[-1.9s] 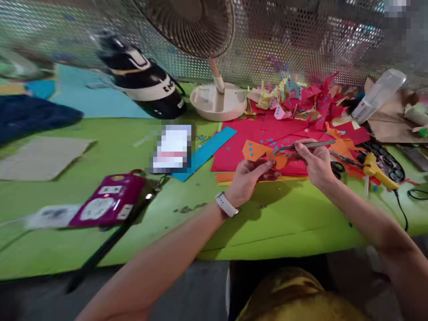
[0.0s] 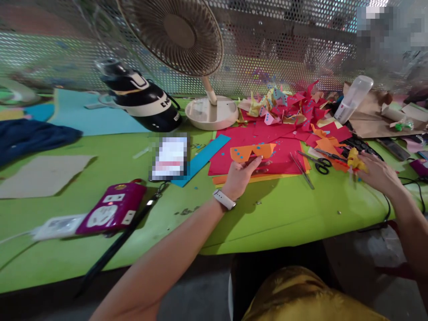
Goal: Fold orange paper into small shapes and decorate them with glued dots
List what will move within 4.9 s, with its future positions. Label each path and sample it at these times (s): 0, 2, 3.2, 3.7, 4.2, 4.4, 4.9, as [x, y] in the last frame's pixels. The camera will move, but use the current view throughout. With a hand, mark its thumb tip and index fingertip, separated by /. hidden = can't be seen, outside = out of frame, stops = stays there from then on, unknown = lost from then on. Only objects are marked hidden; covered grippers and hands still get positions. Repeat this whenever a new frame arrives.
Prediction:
yellow hot glue gun: [355, 162] [293, 164] [293, 165] [293, 165] [292, 164] [293, 164] [304, 161]
right hand: [357, 168]/[354, 157] [281, 175]/[287, 176] [281, 173]/[289, 177] [281, 173]/[289, 177] [281, 172]/[289, 178] [281, 172]/[291, 178] [301, 165]/[305, 163]

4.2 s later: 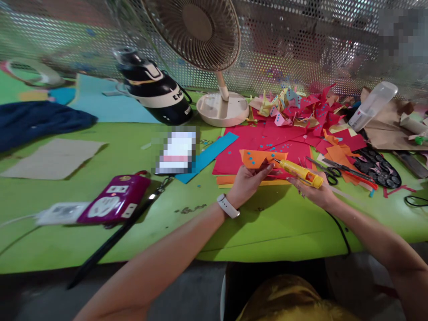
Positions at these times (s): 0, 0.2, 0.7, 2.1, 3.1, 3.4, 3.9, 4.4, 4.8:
folded orange paper with blue dots: [263, 158] [261, 159] [261, 158] [240, 142] [243, 144] [244, 144] stops
metal tweezers: hidden hidden [314, 186] [310, 159] [299, 153] stops
yellow hot glue gun: [302, 173] [302, 173] [314, 170] [356, 179] stops
left hand: [275, 166]/[274, 164] [276, 167]/[274, 164] [276, 166]/[273, 163] [253, 146]/[250, 147] [255, 149]/[252, 147] [255, 150]/[254, 147] [257, 150]/[254, 148] stops
right hand: [288, 180]/[296, 185] [288, 179]/[297, 186] [310, 174]/[314, 172] [309, 162]/[304, 158] [287, 155]/[284, 156] stops

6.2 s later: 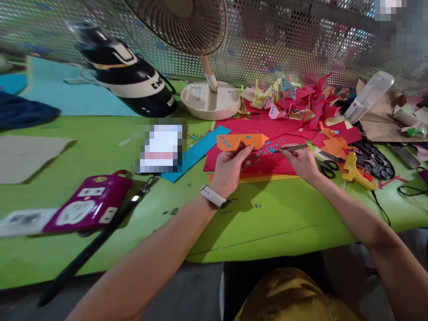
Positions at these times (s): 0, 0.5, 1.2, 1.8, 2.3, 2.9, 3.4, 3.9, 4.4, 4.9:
folded orange paper with blue dots: [241, 141] [242, 141] [254, 152] [255, 152] stops
metal tweezers: [292, 148] [293, 146] [303, 151] stops
left hand: [255, 147]/[251, 144] [256, 147]/[253, 144] [270, 158]/[267, 157] [272, 160]/[270, 159] stops
right hand: [281, 150]/[277, 154] [282, 147]/[280, 154] [290, 151]/[282, 152] [287, 153]/[281, 151] [286, 153]/[279, 155] [286, 154]/[280, 155] [286, 156]/[281, 155] [286, 156]/[281, 154] [287, 155]/[282, 154] [289, 153]/[283, 152]

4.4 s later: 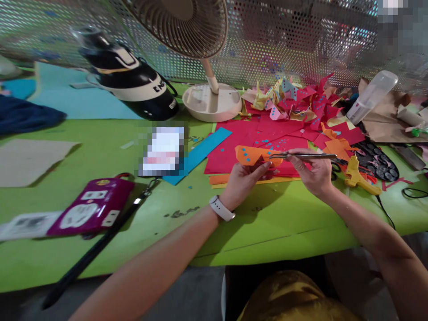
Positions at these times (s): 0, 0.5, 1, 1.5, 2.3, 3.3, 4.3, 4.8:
metal tweezers: [304, 156] [305, 155] [306, 155] [311, 148] [305, 174] stops
yellow hot glue gun: [357, 176] [357, 176] [357, 176] [357, 176] [357, 176] [312, 157] [303, 165] [303, 166]
right hand: [289, 157]/[283, 156] [290, 156]/[284, 154] [290, 156]/[283, 155] [303, 149]/[294, 143] [365, 186]/[361, 178] [305, 170]/[309, 174] [291, 179]/[298, 180] [290, 179]/[301, 182]

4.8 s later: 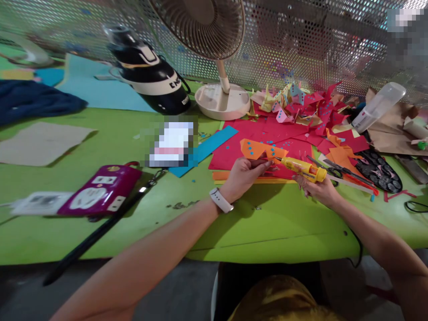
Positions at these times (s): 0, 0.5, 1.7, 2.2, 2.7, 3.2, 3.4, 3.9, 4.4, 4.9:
folded orange paper with blue dots: [263, 151] [263, 151] [262, 151] [260, 151] [259, 148] [250, 141] [252, 142] [252, 143] [248, 140] [248, 140]
metal tweezers: [307, 178] [307, 178] [307, 178] [307, 178] [307, 178] [307, 178] [307, 178] [306, 171] [317, 167] [312, 156]
yellow hot glue gun: [305, 169] [305, 170] [305, 171] [304, 171] [324, 162] [345, 176] [349, 180] stops
left hand: [276, 164]/[276, 165] [276, 164]/[275, 165] [276, 164]/[276, 165] [277, 164]/[275, 163] [274, 161]/[271, 160] [265, 152]/[263, 148] [266, 153]/[263, 150] [266, 154]/[262, 152] [261, 149]/[257, 150] [261, 149]/[256, 148]
right hand: [292, 181]/[302, 186] [292, 182]/[301, 185] [291, 181]/[303, 187] [291, 182]/[304, 187] [314, 168]/[323, 168] [350, 186]/[347, 172] [342, 174]/[331, 167] [306, 180]/[301, 181] [308, 172]/[304, 173] [302, 160]/[300, 162]

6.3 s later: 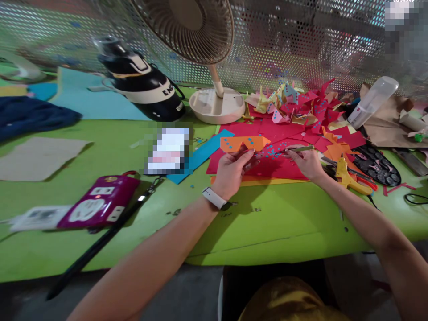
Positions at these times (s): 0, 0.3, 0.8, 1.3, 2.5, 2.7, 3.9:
folded orange paper with blue dots: [244, 143] [244, 143] [244, 144] [245, 144] [244, 143] [244, 143] [255, 151]
left hand: [256, 151]/[253, 147] [257, 151]/[253, 148] [257, 152]/[254, 148] [257, 152]/[254, 149] [257, 151]/[254, 148] [256, 151]/[253, 148] [270, 161]/[269, 160]
right hand: [285, 151]/[282, 153] [288, 150]/[285, 153] [287, 154]/[282, 155] [288, 152]/[283, 154] [285, 155]/[281, 157] [287, 153]/[283, 155] [288, 160]/[282, 157]

